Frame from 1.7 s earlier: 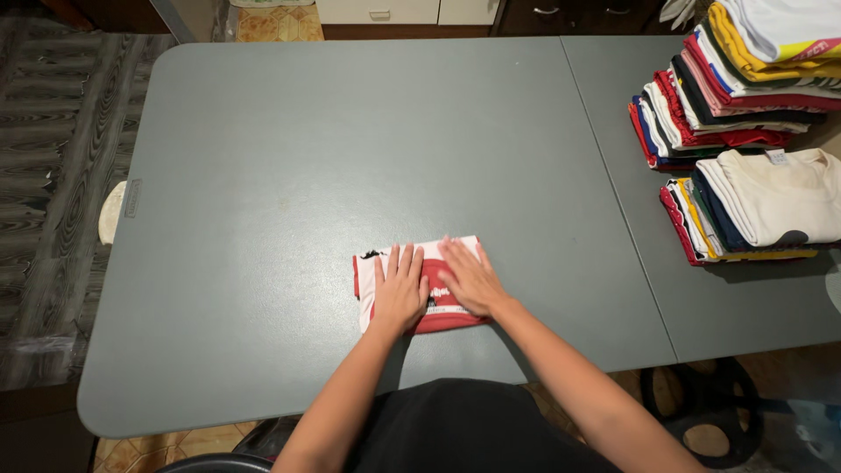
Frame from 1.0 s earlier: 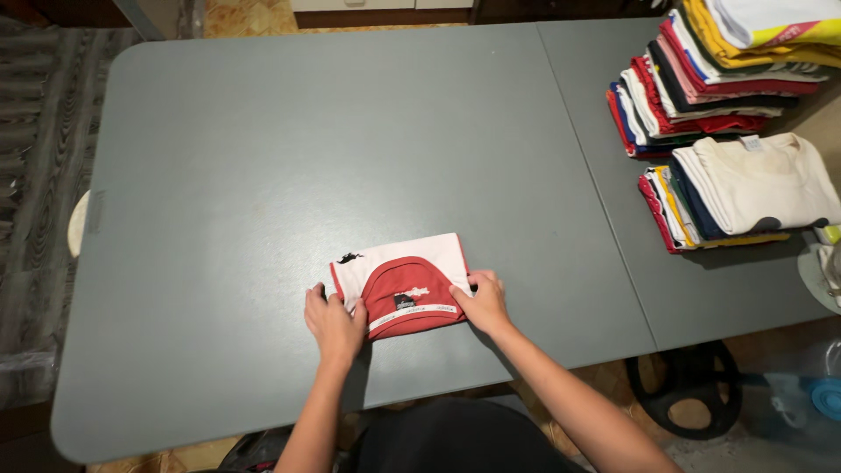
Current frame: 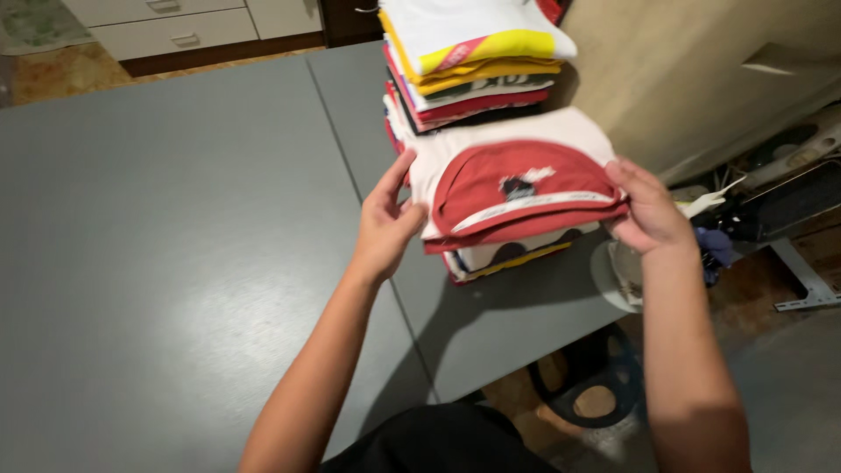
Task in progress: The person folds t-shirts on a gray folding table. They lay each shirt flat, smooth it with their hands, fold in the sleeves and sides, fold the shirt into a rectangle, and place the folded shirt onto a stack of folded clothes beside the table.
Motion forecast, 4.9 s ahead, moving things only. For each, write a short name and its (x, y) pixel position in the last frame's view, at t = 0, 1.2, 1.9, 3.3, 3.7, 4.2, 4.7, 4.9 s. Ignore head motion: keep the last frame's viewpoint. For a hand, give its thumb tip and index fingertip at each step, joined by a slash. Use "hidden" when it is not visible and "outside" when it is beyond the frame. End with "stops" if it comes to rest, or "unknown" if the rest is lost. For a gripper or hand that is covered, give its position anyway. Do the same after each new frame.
folded white and red t-shirt: (515, 181) (499, 201) (530, 194) stops
left hand: (419, 213)/(410, 160) (526, 184)/(511, 148) (445, 218)/(422, 184) outside outside outside outside outside
right hand: (613, 170)/(592, 162) (522, 170)/(517, 150) (487, 188)/(492, 161) outside outside outside outside outside

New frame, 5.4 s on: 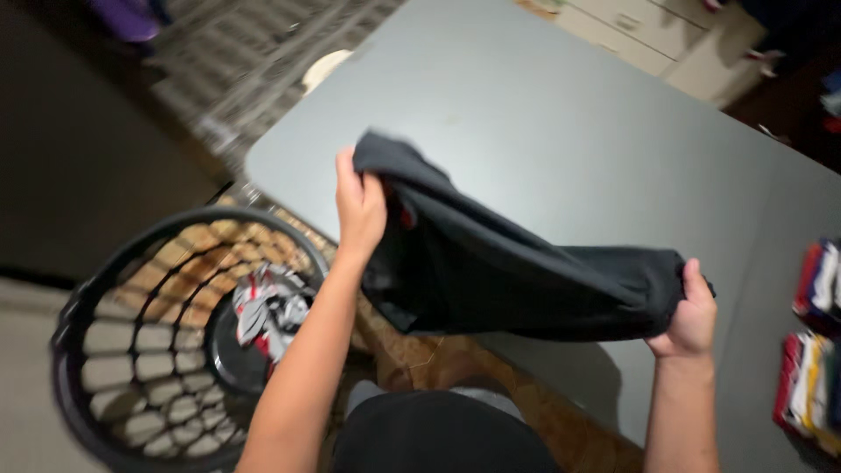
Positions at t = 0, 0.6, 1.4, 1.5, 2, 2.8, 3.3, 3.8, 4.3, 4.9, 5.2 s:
black Nike t-shirt: (493, 269) (602, 243) (627, 224) (651, 223) (680, 224) (654, 253) (653, 252) (639, 233) (585, 244) (636, 216) (662, 227)
left hand: (370, 161)/(369, 147) (620, 357)/(615, 285) (531, 191)/(536, 175) (557, 202)/(570, 181) (608, 195)/(601, 171) (582, 175)/(590, 156) (609, 174)/(651, 181) (559, 131)/(589, 140) (534, 220)/(508, 230) (517, 154)/(537, 160) (528, 150)/(560, 165)
right hand: (696, 258)/(645, 254) (684, 332)/(662, 316) (625, 271)/(631, 249) (591, 262)/(629, 224) (648, 228)/(650, 213) (709, 312)/(661, 271) (697, 240)/(685, 239) (749, 276)/(715, 272) (659, 265)/(662, 256) (769, 245)/(749, 247) (819, 237)/(766, 223)

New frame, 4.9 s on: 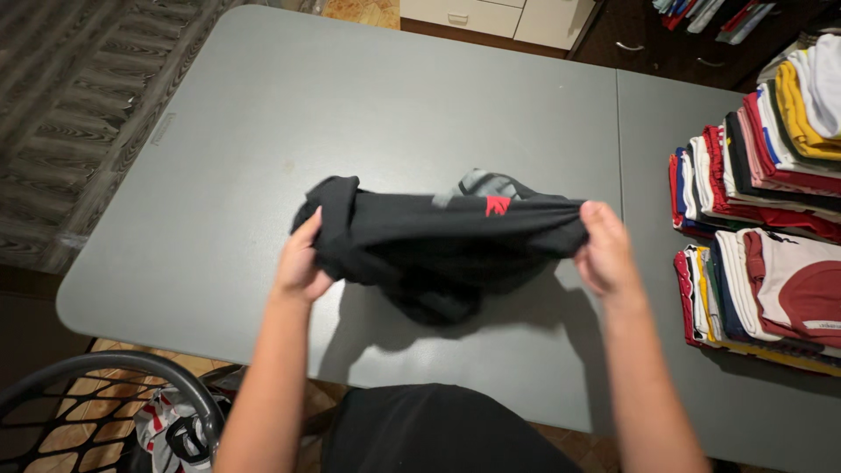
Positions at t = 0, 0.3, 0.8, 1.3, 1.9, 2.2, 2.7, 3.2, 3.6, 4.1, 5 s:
black Nike t-shirt: (440, 243) (459, 252) (475, 280) (468, 277) (473, 275) (480, 271) (482, 267) (482, 263) (485, 278) (474, 225) (514, 214)
left hand: (320, 212)/(349, 207) (327, 206)/(373, 203) (448, 319)/(426, 308) (439, 267)/(454, 277) (482, 299)/(491, 290) (480, 271)/(489, 265) (508, 300)/(503, 282) (503, 299)/(507, 294) (432, 290)/(445, 279) (348, 274)/(344, 270) (470, 290)/(464, 281)
right hand: (592, 205)/(578, 212) (615, 193)/(575, 189) (595, 232)/(577, 214) (468, 311)/(464, 305) (504, 279)/(492, 270) (551, 266)/(549, 243) (573, 277)/(554, 250) (580, 264)/(547, 254) (557, 275)/(553, 263) (475, 173)/(481, 137) (594, 241)/(602, 232)

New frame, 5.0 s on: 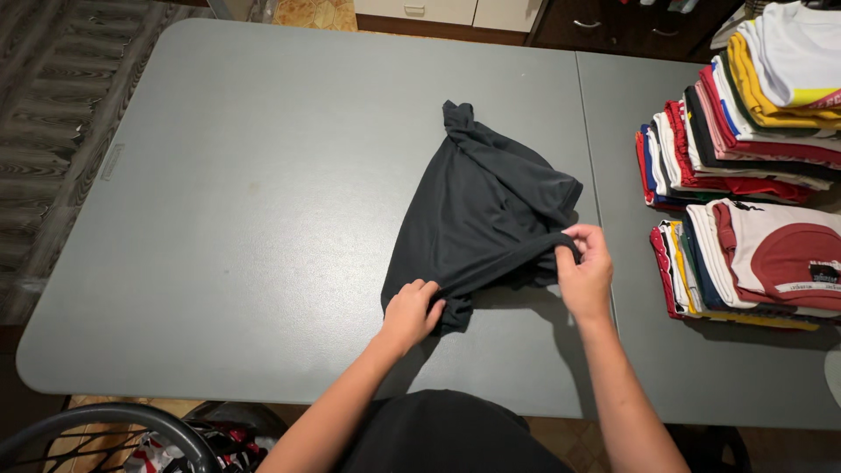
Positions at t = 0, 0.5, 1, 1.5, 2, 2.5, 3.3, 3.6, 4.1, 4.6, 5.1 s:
black Nike t-shirt: (480, 223) (459, 247) (409, 244) (417, 271) (431, 260) (433, 249) (427, 320) (375, 81) (368, 131) (335, 98) (366, 177)
left hand: (444, 303)/(437, 294) (347, 244)/(378, 244) (146, 250)/(162, 246) (298, 286)/(294, 282) (275, 278)/(268, 275) (258, 283)/(251, 262) (414, 295)/(424, 297) (269, 108)/(230, 54) (218, 238)/(230, 212) (159, 184)/(166, 160) (307, 282)/(310, 277)
right hand: (560, 244)/(567, 235) (530, 249)/(536, 235) (586, 248)/(586, 234) (610, 340)/(605, 306) (598, 361)/(603, 349) (608, 352)/(613, 337) (454, 300)/(442, 306) (530, 72)/(512, 92) (540, 219)/(536, 199) (560, 159)/(551, 133) (530, 219)/(538, 228)

